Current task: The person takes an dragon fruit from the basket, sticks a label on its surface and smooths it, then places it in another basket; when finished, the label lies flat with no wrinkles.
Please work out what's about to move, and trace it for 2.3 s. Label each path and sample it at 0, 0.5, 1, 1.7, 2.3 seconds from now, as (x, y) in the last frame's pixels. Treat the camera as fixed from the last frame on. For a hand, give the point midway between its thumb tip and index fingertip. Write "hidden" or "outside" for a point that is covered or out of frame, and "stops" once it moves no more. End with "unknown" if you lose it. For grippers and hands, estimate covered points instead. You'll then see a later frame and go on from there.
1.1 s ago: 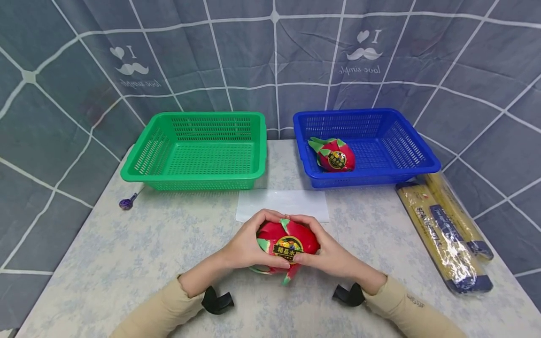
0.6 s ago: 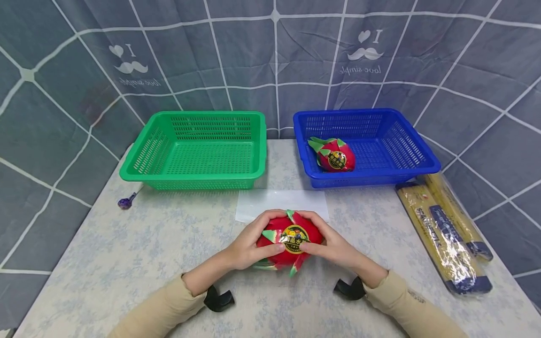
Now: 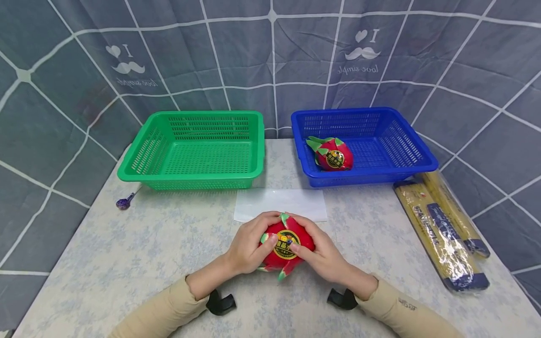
red dragon fruit with round label: (283, 245) (282, 248) (284, 243) (305, 233) (386, 133)
left hand: (277, 229) (278, 232) (283, 237) (270, 209) (301, 171)
right hand: (286, 231) (283, 235) (285, 232) (321, 225) (400, 133)

